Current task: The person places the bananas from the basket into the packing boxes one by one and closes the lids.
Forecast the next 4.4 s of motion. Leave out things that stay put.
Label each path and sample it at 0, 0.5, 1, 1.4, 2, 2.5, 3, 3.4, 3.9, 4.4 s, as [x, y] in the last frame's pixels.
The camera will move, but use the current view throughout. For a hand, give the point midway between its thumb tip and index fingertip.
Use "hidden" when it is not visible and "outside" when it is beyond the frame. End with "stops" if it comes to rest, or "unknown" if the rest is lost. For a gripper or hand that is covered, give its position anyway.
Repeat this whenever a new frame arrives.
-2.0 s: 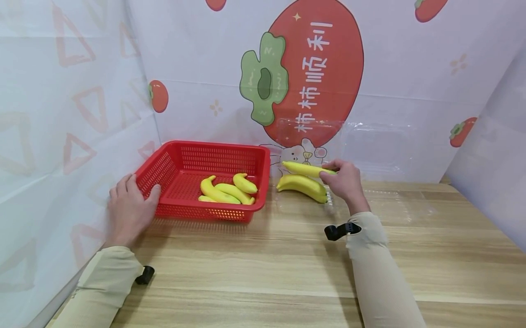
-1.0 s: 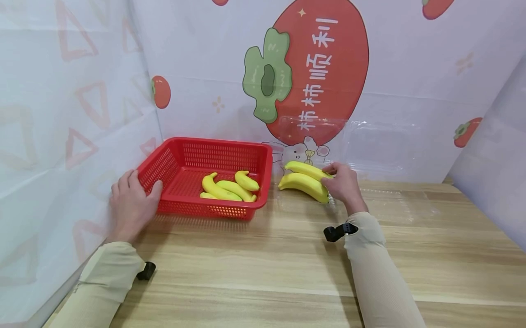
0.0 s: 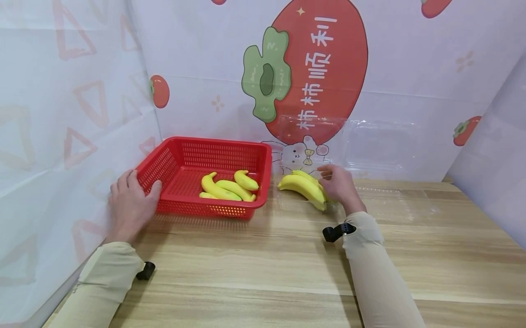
right hand: [319, 174] [319, 159] [319, 156] [318, 157] [316, 156] [314, 155] [312, 154] [305, 155] [298, 155] [282, 157]

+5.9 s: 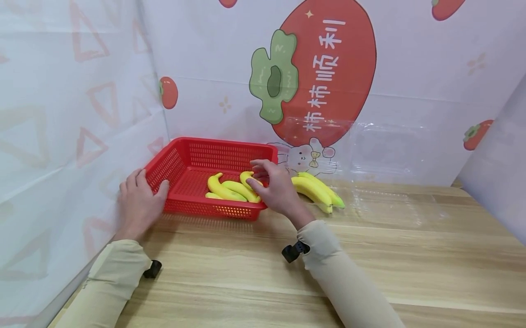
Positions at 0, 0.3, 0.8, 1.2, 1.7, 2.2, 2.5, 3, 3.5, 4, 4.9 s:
right hand: [248, 173] [245, 177] [242, 181] [240, 183] [235, 191] [230, 198] [231, 202] [234, 206] [234, 209] [229, 205] [226, 201]

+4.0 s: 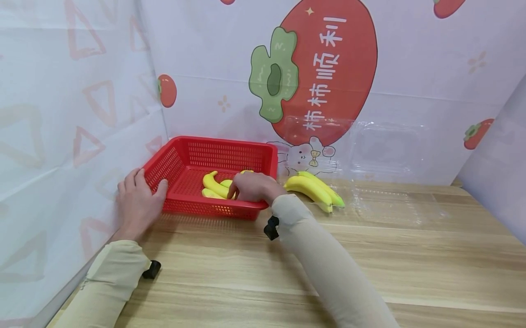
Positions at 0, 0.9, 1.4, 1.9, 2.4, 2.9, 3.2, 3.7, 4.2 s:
long yellow banana: [224, 198] [222, 198] [218, 185] [224, 168] stops
right hand: [229, 205] [226, 201] [226, 184] [232, 170] [236, 165] stops

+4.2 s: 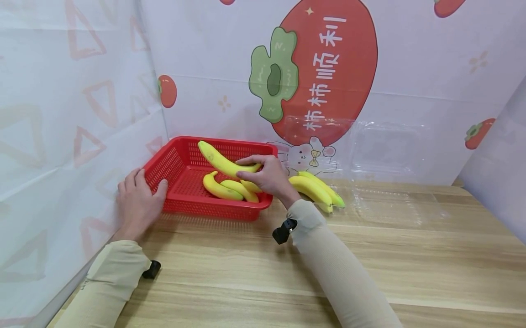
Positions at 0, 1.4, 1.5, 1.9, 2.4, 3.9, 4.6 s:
long yellow banana: [227, 167] [232, 168] [232, 168] [236, 168] [246, 169] [305, 177] [305, 181]
right hand: [236, 169] [240, 170] [241, 170] [246, 171] [256, 172] [313, 181] [315, 184]

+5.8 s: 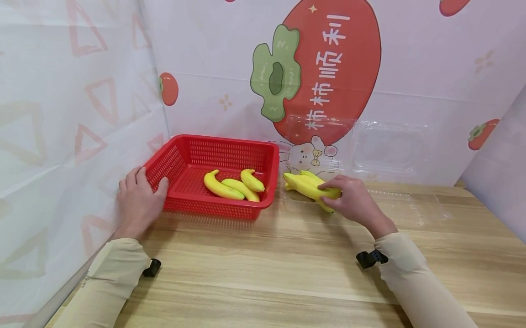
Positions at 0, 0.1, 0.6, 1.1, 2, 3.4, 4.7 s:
right hand: [321, 195] [320, 196] [321, 198] [319, 196] [323, 198] [336, 188] [349, 172]

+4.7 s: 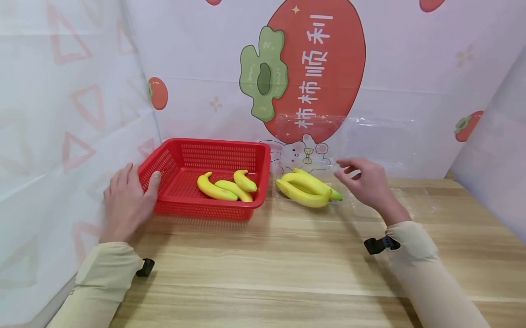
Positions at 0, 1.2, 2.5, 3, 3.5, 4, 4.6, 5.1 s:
clear plastic clamshell box: [308, 165] [308, 165] [309, 163] [309, 165] [309, 169] [310, 175] [310, 183] [311, 188]
left hand: [145, 168] [271, 115] [282, 109] [280, 120] [282, 132] [285, 152] [290, 173] [300, 186]
right hand: [337, 168] [337, 117] [346, 116] [351, 123] [352, 137] [356, 160] [354, 181] [351, 190]

